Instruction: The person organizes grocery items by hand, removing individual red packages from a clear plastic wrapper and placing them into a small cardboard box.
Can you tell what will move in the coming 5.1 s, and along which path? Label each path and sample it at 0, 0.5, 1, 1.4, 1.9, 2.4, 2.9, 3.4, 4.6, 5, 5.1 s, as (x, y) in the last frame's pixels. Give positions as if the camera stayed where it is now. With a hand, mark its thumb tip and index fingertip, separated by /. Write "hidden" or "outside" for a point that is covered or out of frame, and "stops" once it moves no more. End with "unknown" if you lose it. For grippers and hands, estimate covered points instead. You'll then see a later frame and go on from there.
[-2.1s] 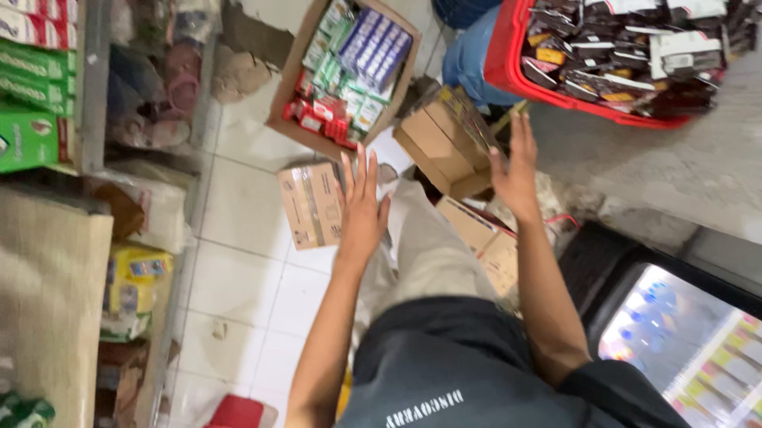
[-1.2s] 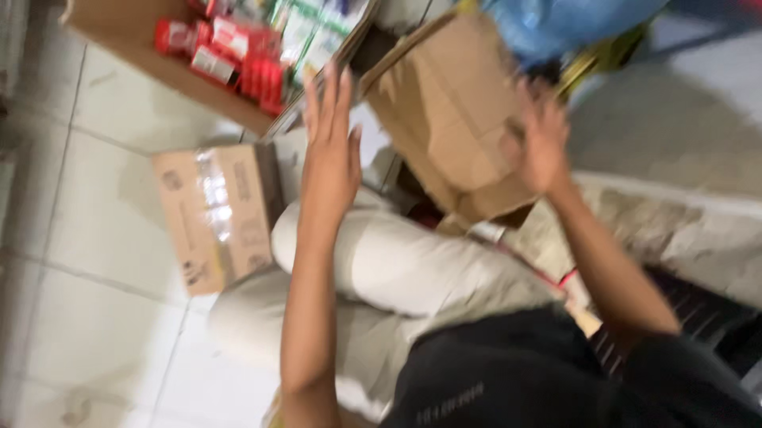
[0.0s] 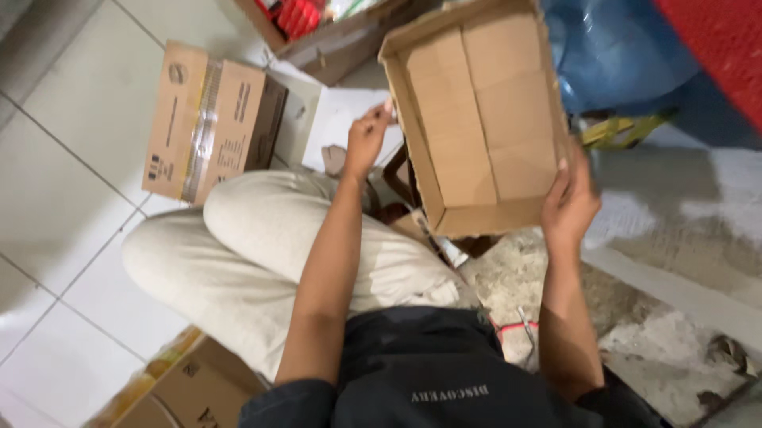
cardboard tray with yellow sticker inside: (476, 119) (506, 107) (492, 94) (499, 94) (452, 45) (284, 17) (260, 11) (260, 11) (260, 11) hidden hidden
Teh Gelas 180 mL cardboard tray: (468, 91) (405, 114) (399, 104) (386, 106) (293, 66) (340, 30) (295, 70) stops
yellow-green Teh Gelas cardboard tray: hidden hidden hidden hidden (434, 227) (434, 227) (458, 142) (479, 129) (390, 94) (263, 53) (253, 52)
left hand: (391, 110)/(395, 120) (385, 128)/(382, 102) (394, 131)/(382, 101) (388, 132)/(382, 104) (331, 93)/(254, 20) (281, 35)/(241, 4) (397, 140)/(392, 115) (416, 157)/(396, 127) (268, 127)/(204, 69) (242, 29)/(210, 21) (289, 63)/(248, 44)
right hand: (566, 167)/(573, 143) (579, 134)/(594, 112) (551, 143)/(559, 130) (576, 147)/(588, 129) (544, 18)/outside unknown

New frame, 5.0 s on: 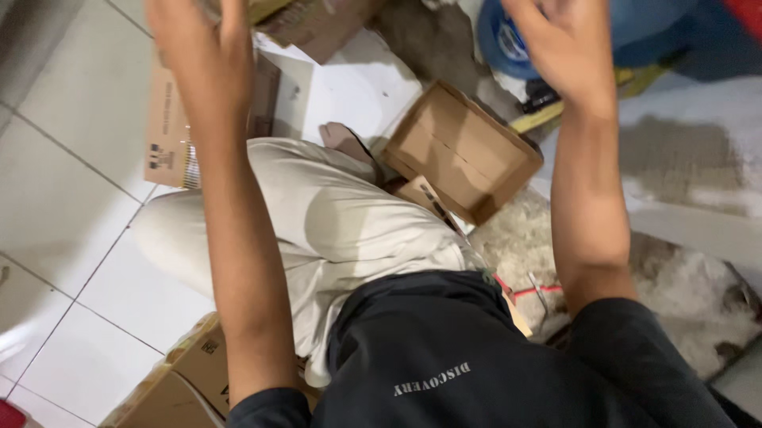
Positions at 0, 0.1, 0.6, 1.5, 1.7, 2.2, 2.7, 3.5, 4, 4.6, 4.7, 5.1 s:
yellow-green Teh Gelas cardboard tray: (256, 10) outside stops
small yellow-red Teh Gelas cardboard box: (462, 152) (462, 152) (451, 149) (477, 95) (480, 103) (477, 97) (462, 119) (457, 132) (459, 119) (455, 127) (453, 131) (454, 106)
left hand: outside (283, 22)/(240, 2) (369, 110)/(366, 89) (405, 142)/(398, 108) (416, 155)/(407, 112) (392, 134)/(388, 100) (363, 108)/(334, 67) (349, 100)/(340, 78) (352, 99)/(345, 78) (333, 115)/(318, 97) (343, 115)/(330, 98) (382, 133)/(344, 116)
right hand: (525, 15)/outside (542, 38)/(546, 19) (499, 130)/(491, 115) (529, 122)/(560, 83) (532, 120)/(563, 77) (544, 109)/(568, 68) (558, 101)/(566, 50) (547, 100)/(549, 51) (553, 88)/(556, 53) (520, 96)/(517, 76) (514, 99)/(511, 80) (540, 84)/(544, 65)

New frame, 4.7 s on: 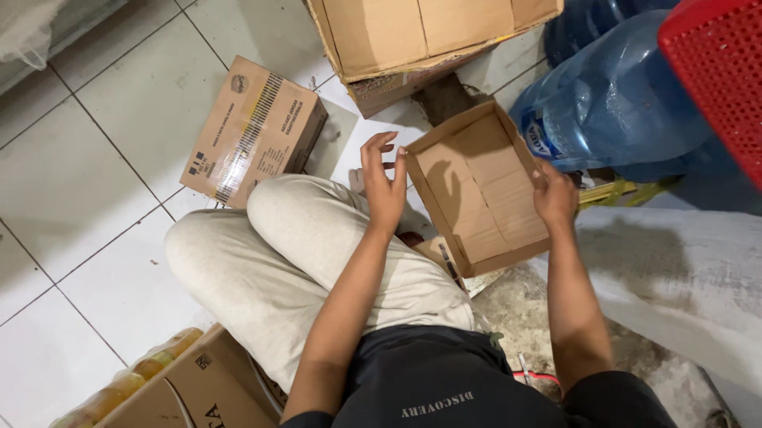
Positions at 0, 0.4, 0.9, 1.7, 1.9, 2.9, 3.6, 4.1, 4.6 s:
cardboard tray with yellow sticker inside: hidden hidden hidden hidden hidden (328, 11) (292, 50) (358, 148) (594, 252)
yellow-green Teh Gelas cardboard tray: (429, 30) (429, 30) (429, 30) (429, 30) (429, 30) (580, 97) (567, 170) (491, 199) (422, 256)
small yellow-red Teh Gelas cardboard box: (482, 187) (496, 165) (410, 173) (174, 178) stops
left hand: (401, 149)/(393, 132) (420, 174)/(388, 151) (337, 233)/(340, 232) (192, 189)/(141, 180) (224, 168)/(176, 147) (311, 44)/(288, 25) outside (243, 109)/(250, 143) (421, 203)/(414, 196)
right hand: (539, 172)/(539, 155) (571, 164)/(576, 150) (548, 197)/(561, 184) (232, 163)/(223, 135) (268, 166)/(255, 141) (618, 205)/(628, 197) (542, 278)/(533, 268) (506, 285)/(499, 272) (567, 238)/(622, 200)

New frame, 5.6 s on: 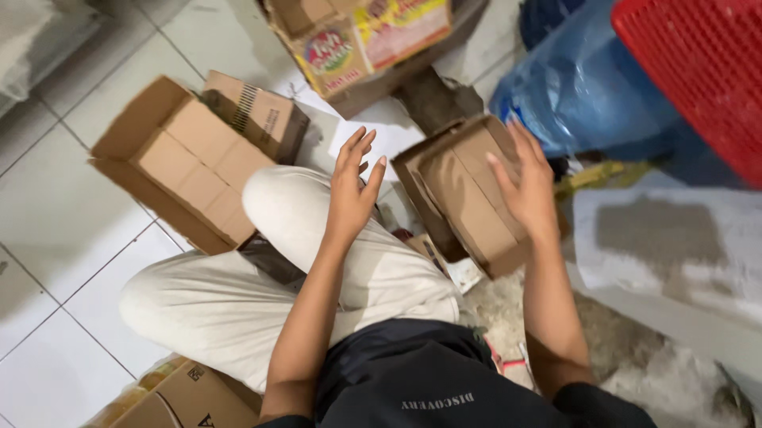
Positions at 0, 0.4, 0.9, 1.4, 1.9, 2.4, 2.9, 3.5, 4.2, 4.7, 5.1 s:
Teh Gelas 180 mL cardboard tray: (363, 36) (352, 24) (370, 63) (381, 65) (369, 57) (372, 64) (381, 70) (381, 73) (426, 67) (424, 61) (474, 83)
left hand: (383, 160)/(374, 131) (333, 170)/(319, 141) (331, 145)/(312, 122) (337, 153)/(322, 127) (342, 152)/(324, 129) (357, 161)/(334, 133) (325, 154)/(310, 129) (334, 158)/(314, 136) (356, 149)/(319, 114) (351, 149)/(311, 126) (347, 138)/(349, 121)
right hand: (491, 158)/(511, 124) (398, 73)/(398, 24) (432, 156)/(429, 139) (475, 123)/(490, 95) (462, 136)/(474, 111) (462, 138)/(471, 127) (466, 137)/(475, 123) (472, 135)/(480, 121) (483, 151)/(480, 143) (450, 166)/(466, 142) (549, 148)/(553, 126)

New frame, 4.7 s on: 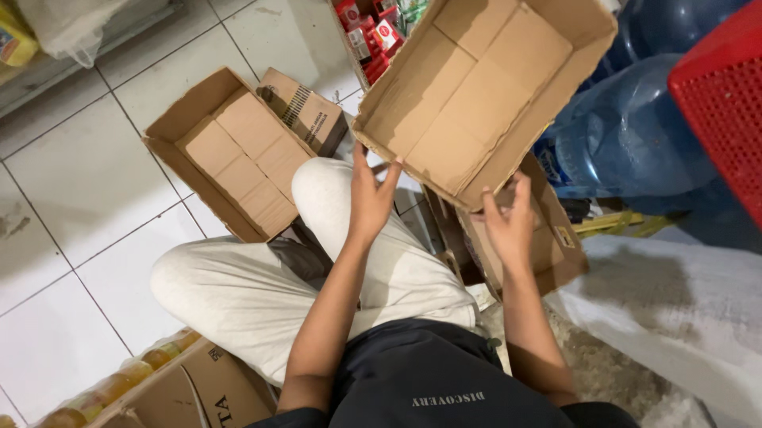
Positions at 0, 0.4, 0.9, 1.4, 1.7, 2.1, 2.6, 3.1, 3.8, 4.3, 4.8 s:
Teh Gelas 180 mL cardboard tray: (482, 89) (520, 116) (541, 194) (525, 186) stops
small yellow-red Teh Gelas cardboard box: (229, 155) (229, 155) (229, 155) (229, 155) (229, 155) (226, 157) (228, 146) (207, 135) stops
large cardboard box of groceries: (381, 42) (381, 42) (381, 42) (381, 42) (381, 42) (381, 42) (381, 42) (418, 13) (377, 17) stops
plastic-wrapped bundle of red packages: hidden hidden hidden hidden hidden (329, 49) (329, 49) (329, 49) (329, 49) (355, 69) (336, 46)
left hand: (398, 159)/(361, 132) (394, 148)/(397, 134) (456, 184)/(451, 153) (417, 173)/(418, 143) (258, 197)/(249, 171) (224, 200)/(186, 202) (246, 203)/(210, 191) (285, 153)/(270, 127) (311, 162)/(324, 107) (314, 158)/(330, 116) (318, 160)/(332, 109)
right hand: (487, 190)/(506, 170) (584, 188)/(590, 168) (632, 222)/(629, 210) (503, 175)/(508, 153) (349, 146)/(343, 115) (304, 152)/(302, 126) (304, 139)/(299, 121) (343, 91)/(353, 90) (331, 91)/(328, 94) (363, 87)/(380, 56) (352, 71)/(351, 35)

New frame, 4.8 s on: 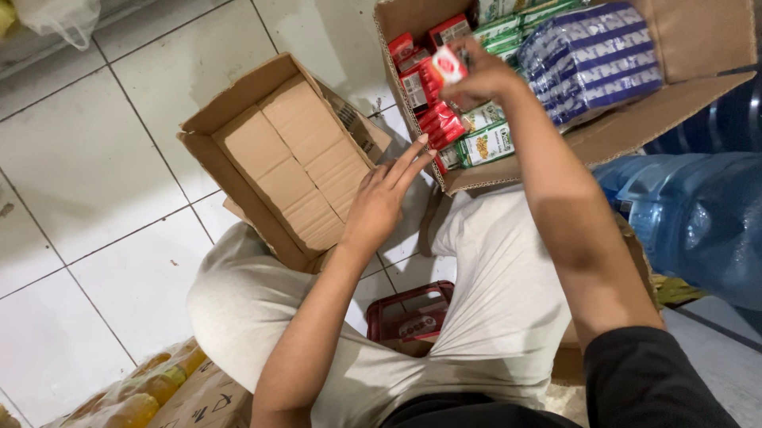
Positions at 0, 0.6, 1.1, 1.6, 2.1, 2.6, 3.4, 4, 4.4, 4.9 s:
plastic-wrapped bundle of red packages: (445, 69) (490, 41) (297, 191) (246, 202) (271, 193) (270, 195) (276, 195) (273, 191) (273, 187) (267, 190)
left hand: (388, 201)/(426, 153) (383, 171)/(379, 129) (326, 175)/(309, 128) (286, 177)/(264, 128) (262, 158)/(301, 143) (271, 161)/(313, 174) (348, 207)/(285, 140) (331, 193)/(284, 146) (329, 191)/(282, 144) (328, 183)/(279, 144)
right hand: (445, 94)/(452, 47) (477, 70)/outside (336, 195)/(327, 110) (306, 180)/(290, 144) (334, 174)/(311, 130) (331, 171)/(318, 142) (353, 199)/(321, 126) (347, 176)/(336, 158) (341, 175)/(341, 162) (328, 171)/(329, 157)

